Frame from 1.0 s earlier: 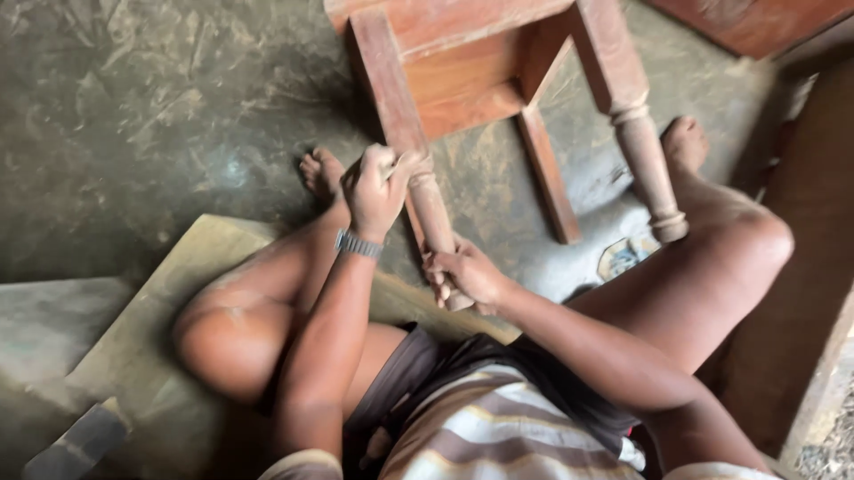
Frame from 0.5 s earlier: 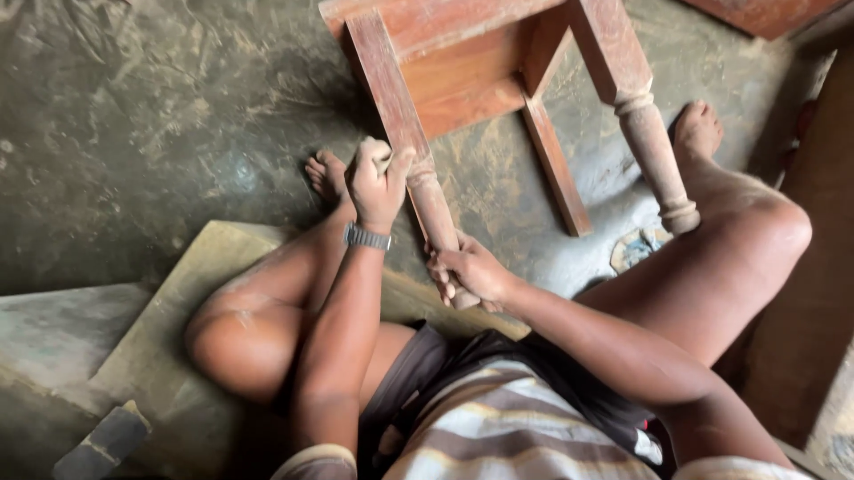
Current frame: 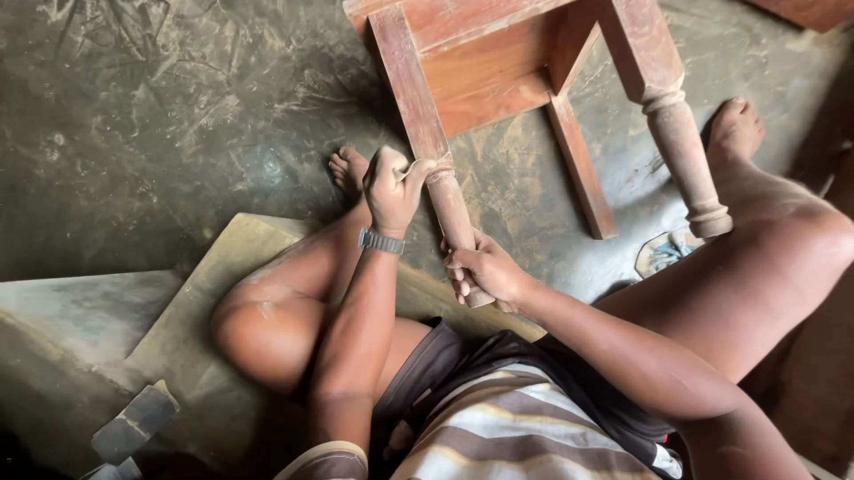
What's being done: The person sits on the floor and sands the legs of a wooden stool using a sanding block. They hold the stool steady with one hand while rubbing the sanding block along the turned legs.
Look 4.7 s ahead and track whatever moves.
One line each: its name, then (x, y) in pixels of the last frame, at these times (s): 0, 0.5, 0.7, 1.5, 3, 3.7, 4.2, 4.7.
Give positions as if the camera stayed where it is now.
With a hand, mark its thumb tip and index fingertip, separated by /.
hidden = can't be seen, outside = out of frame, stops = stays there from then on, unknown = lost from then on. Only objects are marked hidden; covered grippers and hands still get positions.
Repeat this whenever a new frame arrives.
wooden stool with turned legs: (524, 84) (539, 81) (543, 87) (563, 98) (556, 96) (550, 98) (547, 90) (546, 92)
small pale sanding block: (411, 169) (423, 168) (454, 160) (454, 161) (469, 143) (461, 157) (468, 146) (456, 152)
left hand: (426, 156)/(400, 176) (440, 154)/(412, 172) (455, 145)/(435, 155) (462, 161)/(447, 148) (466, 149)/(449, 152) (453, 150)/(436, 161) (464, 157)/(447, 159) (453, 149)/(440, 153)

